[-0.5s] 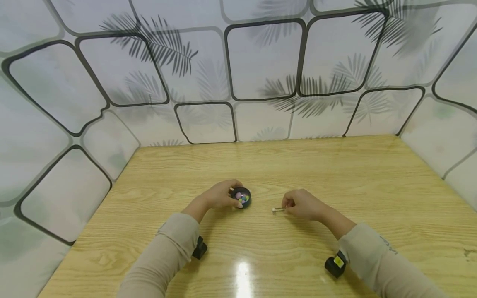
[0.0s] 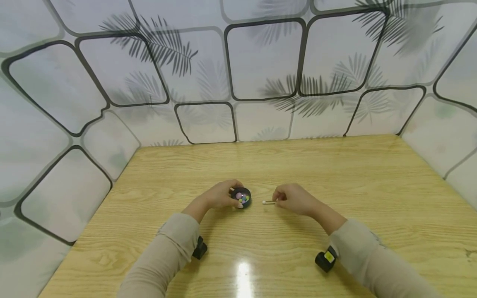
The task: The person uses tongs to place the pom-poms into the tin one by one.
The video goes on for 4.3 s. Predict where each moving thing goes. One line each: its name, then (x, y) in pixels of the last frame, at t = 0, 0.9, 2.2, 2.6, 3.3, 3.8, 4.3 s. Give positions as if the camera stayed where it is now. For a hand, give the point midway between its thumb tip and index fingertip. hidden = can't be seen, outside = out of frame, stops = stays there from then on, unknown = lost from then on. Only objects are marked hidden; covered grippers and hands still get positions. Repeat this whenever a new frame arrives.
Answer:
small metal tongs: (271, 202) (257, 196) (249, 196) (257, 193) (275, 194) (283, 194) hidden
small white pom-pom: (264, 202) (250, 195) hidden hidden hidden hidden hidden
right hand: (274, 203) (259, 196) (252, 196) (259, 194) (278, 194) (287, 196) unknown

